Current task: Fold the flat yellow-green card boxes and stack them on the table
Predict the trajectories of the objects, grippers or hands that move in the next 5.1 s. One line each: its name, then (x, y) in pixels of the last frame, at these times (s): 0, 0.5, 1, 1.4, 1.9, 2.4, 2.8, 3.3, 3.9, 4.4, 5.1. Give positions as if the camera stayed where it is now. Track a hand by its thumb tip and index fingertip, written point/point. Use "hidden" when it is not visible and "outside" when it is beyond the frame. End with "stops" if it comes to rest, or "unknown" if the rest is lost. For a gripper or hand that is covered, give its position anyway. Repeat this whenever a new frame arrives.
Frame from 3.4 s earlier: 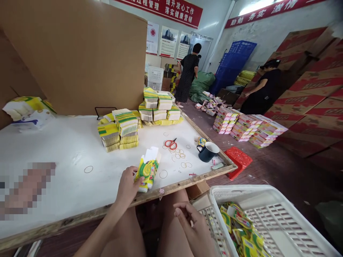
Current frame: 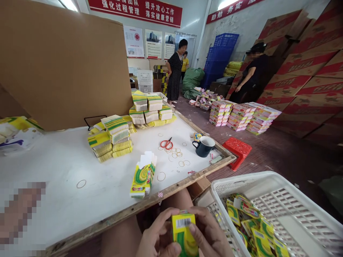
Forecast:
yellow-green card box: (141, 176) (141, 176) (141, 176) (140, 177) (139, 182) (137, 182) (138, 189) (141, 210) (148, 228) (152, 233) (147, 234)
left hand: (180, 247)/(180, 213) (138, 182)/(127, 171) (135, 186)/(134, 185) (134, 188)/(136, 188) (134, 188)/(134, 183) (134, 188)/(135, 187) (139, 190)/(143, 193) (140, 196)/(148, 198) (147, 220)/(161, 215) (151, 229)/(162, 219) (149, 216)/(156, 211)
right hand: (191, 225)/(186, 215) (243, 213)/(241, 205) (177, 210)/(173, 209) (144, 183)/(139, 170) (148, 177)/(139, 173) (148, 178)/(140, 174) (147, 180)/(144, 175) (146, 190)/(145, 186) (161, 210)/(157, 206) (164, 214)/(157, 215) (161, 214)/(159, 195)

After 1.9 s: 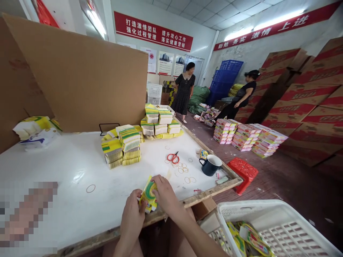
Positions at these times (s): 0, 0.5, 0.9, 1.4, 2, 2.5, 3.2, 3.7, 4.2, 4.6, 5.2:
yellow-green card box: (150, 193) (150, 193) (154, 199) (159, 221) (166, 240) (169, 246) (164, 246) (168, 231) outside (172, 250) outside
left hand: (144, 199)/(144, 194) (145, 199)/(145, 198) (155, 201)/(156, 204) (156, 207)/(161, 211) (164, 231)/(175, 229) (169, 242)/(176, 234) (164, 229)/(168, 226) (168, 231)/(152, 210) (172, 255)/(166, 227) (170, 242)/(169, 221) (176, 252)/(174, 225)
right hand: (157, 190)/(150, 184) (159, 190)/(152, 186) (160, 192)/(158, 186) (160, 201)/(161, 198) (173, 224)/(171, 220) (176, 229)/(170, 230) (174, 229)/(172, 208) (179, 225)/(176, 216) (180, 231)/(178, 236) (178, 236)/(173, 220) (179, 228)/(172, 221)

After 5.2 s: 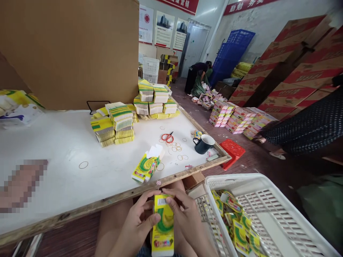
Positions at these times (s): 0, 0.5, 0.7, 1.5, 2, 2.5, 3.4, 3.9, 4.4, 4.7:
yellow-green card box: (145, 166) (145, 164) (144, 164) (155, 217) (158, 211) (157, 234) (157, 226) (162, 215) (160, 218) (170, 219)
left hand: (162, 216)/(162, 195) (141, 171)/(139, 164) (139, 172)/(139, 168) (156, 205)/(165, 200) (156, 206)/(148, 185) (159, 233)/(157, 201) (158, 214)/(157, 195) (156, 207)/(152, 186) (153, 205)/(148, 182) (163, 206)/(159, 186)
right hand: (167, 197)/(160, 192) (224, 201)/(224, 196) (182, 190)/(179, 188) (161, 199)/(163, 192) (169, 201)/(168, 190) (169, 208)/(164, 214) (167, 204)/(161, 195) unknown

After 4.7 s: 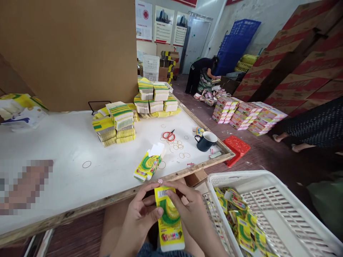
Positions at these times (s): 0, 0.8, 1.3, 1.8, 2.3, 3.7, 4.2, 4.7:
yellow-green card box: (148, 163) (148, 163) (152, 159) (151, 158) (149, 160) (160, 194) (163, 213) (164, 215)
left hand: (163, 204)/(160, 184) (163, 206)/(169, 190) (149, 162)/(147, 157) (148, 161)/(145, 157) (146, 162)/(148, 162) (156, 190)/(152, 171) (158, 206)/(155, 188) (160, 204)/(160, 183)
right hand: (173, 192)/(166, 184) (172, 190)/(165, 192) (175, 183)/(171, 178) (173, 184)/(169, 181) (155, 168)/(149, 156) unknown

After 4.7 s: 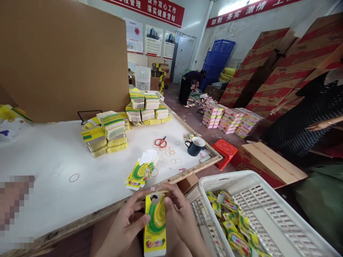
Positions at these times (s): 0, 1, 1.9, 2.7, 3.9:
yellow-green card box: (139, 173) (139, 173) (142, 167) (139, 168) (141, 206)
left hand: (150, 212)/(151, 191) (154, 210)/(154, 191) (137, 176)/(133, 170) (135, 177)/(133, 174) (140, 188)/(143, 181)
right hand: (169, 197)/(161, 191) (162, 205)/(161, 193) (182, 192)/(180, 190) (140, 176)/(139, 163) (147, 185)/(151, 175)

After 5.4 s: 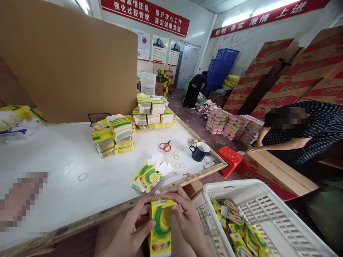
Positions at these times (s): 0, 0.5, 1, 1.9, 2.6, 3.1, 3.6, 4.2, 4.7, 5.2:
yellow-green card box: (151, 176) (151, 176) (151, 176) (153, 177) (168, 225) (169, 214) (169, 231) (168, 227) (167, 227) (191, 211)
left hand: (156, 219)/(159, 198) (156, 213)/(156, 192) (157, 212)/(156, 193) (150, 181)/(152, 177) (170, 215)/(179, 211) (166, 211)/(158, 193) (167, 230)/(167, 206) (166, 220)/(167, 197) (166, 221)/(167, 197) (170, 204)/(167, 185)
right hand: (171, 202)/(161, 199) (162, 207)/(161, 194) (165, 208)/(160, 195) (190, 199)/(189, 191) (173, 207)/(175, 201) (178, 203)/(179, 196) (177, 208)/(173, 217) (175, 211)/(168, 199) (168, 212)/(168, 195) (198, 201)/(195, 199)

